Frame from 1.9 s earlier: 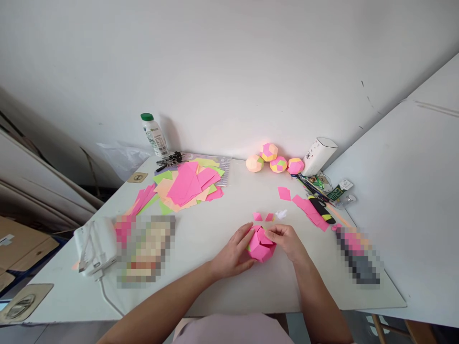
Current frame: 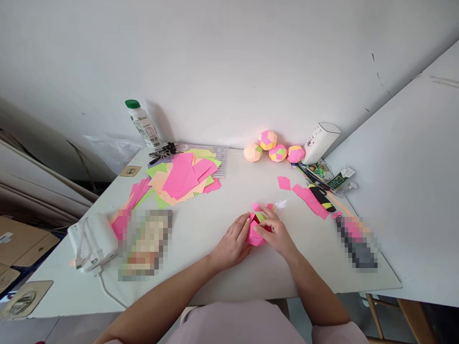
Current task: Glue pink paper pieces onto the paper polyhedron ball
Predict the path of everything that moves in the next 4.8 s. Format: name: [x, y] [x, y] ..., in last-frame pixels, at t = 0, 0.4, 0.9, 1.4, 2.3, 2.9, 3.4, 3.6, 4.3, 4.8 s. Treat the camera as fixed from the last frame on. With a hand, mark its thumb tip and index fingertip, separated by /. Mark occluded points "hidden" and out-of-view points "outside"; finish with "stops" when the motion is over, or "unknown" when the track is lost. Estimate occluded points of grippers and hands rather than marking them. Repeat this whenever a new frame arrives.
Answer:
pink and green paper polyhedron ball: [257, 229] [255, 229] [249, 231] [249, 231] [248, 230] [248, 229] [247, 228] [248, 229] [245, 225] [245, 225]
left hand: [250, 242]/[253, 220] [249, 240]/[253, 219] [253, 249]/[244, 211] [253, 247]/[244, 212] [252, 244]/[243, 211] [251, 242]/[244, 212] [249, 240]/[245, 211] [247, 240]/[245, 212] [243, 235]/[240, 208] [240, 236]/[244, 209]
right hand: [254, 226]/[257, 233] [252, 227]/[254, 232] [248, 230]/[249, 234] [245, 234]/[247, 238] [244, 230]/[247, 237] [247, 228]/[248, 234] [246, 228]/[247, 236] [245, 230]/[247, 235] [267, 213]/[260, 213] [259, 221]/[250, 214]

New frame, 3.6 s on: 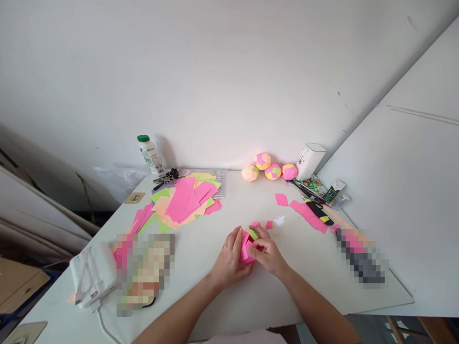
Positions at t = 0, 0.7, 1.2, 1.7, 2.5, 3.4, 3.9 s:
left hand: [249, 259]/[245, 229] [244, 254]/[240, 227] [241, 256]/[244, 227] [241, 253]/[241, 225] [243, 249]/[240, 225] [255, 264]/[241, 230] [250, 259]/[244, 230]
right hand: [246, 248]/[248, 254] [266, 229]/[260, 230] [259, 239]/[250, 232] [259, 234]/[251, 233] [250, 242]/[249, 250] [251, 241]/[249, 252] [251, 249]/[251, 255]

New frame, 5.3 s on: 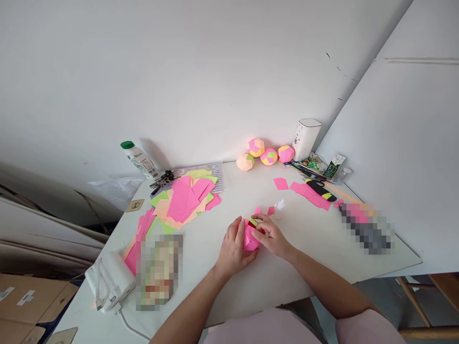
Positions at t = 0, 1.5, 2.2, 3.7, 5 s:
pink and green paper polyhedron ball: [251, 235] [247, 233] [246, 235] [242, 229] [247, 232]
small translucent glue bottle: [279, 207] [279, 207] [277, 214] [269, 232] [275, 220]
left hand: [255, 246]/[246, 219] [249, 235]/[241, 218] [249, 237]/[241, 216] [249, 236]/[237, 214] [252, 241]/[243, 217]
right hand: [252, 231]/[254, 238] [286, 208]/[290, 197] [273, 221]/[275, 209] [262, 241]/[266, 228] [273, 215]/[275, 218]

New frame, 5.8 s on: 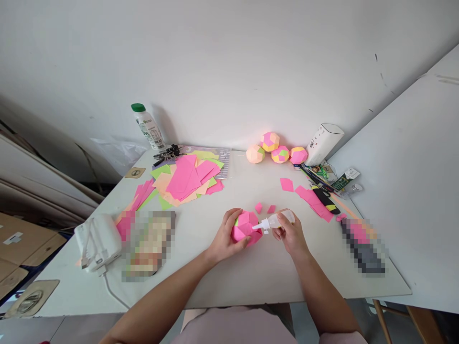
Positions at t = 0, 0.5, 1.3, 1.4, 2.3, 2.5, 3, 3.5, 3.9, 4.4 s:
small translucent glue bottle: [278, 221] [279, 221] [279, 224] [279, 224] [279, 223] [279, 221] [279, 221] [278, 221] [279, 223] [289, 203]
right hand: [277, 213]/[278, 220] [278, 218]/[279, 214] [278, 221]/[282, 218] [278, 221]/[282, 218] [279, 217]/[282, 216] [279, 215]/[281, 215] [279, 215]/[281, 215] [279, 215]/[281, 214] [279, 215]/[281, 215] [286, 207]/[287, 203]

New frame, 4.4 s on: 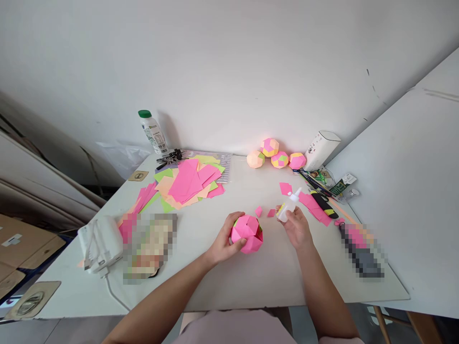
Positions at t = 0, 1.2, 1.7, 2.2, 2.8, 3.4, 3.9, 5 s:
pink and green paper polyhedron ball: [247, 234] [247, 245] [246, 253] [246, 255] [246, 255] [249, 248] [248, 238] [249, 231]
left hand: [247, 238]/[246, 215] [246, 233]/[251, 224] [247, 233]/[258, 235] [246, 233]/[259, 241] [246, 234]/[259, 238] [246, 244]/[255, 227] [246, 243]/[248, 217] [253, 245]/[246, 215]
right hand: [286, 210]/[286, 206] [261, 237]/[255, 235] [264, 236]/[256, 241] [262, 238]/[257, 243] [260, 238]/[255, 243] [262, 238]/[257, 246] [264, 233]/[259, 237] [255, 230]/[260, 231]

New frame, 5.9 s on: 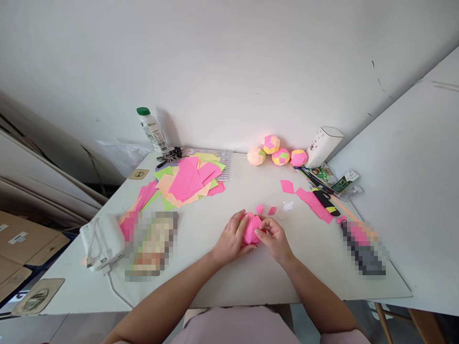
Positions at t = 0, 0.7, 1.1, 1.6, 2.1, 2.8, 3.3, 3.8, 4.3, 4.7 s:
left hand: [257, 246]/[250, 216] [257, 246]/[254, 219] [257, 247]/[257, 222] [256, 248]/[259, 224] [256, 248]/[259, 226] [258, 253]/[252, 217] [252, 243]/[245, 215] [243, 238]/[240, 209] [240, 235]/[239, 209] [254, 241]/[241, 211]
right hand: [256, 229]/[261, 231] [259, 225]/[261, 226] [260, 226]/[263, 226] [259, 228]/[263, 227] [260, 228]/[266, 227] [261, 226]/[266, 225] [280, 219]/[267, 217] [278, 212]/[273, 219] [266, 223]/[259, 212] [264, 220]/[257, 210]

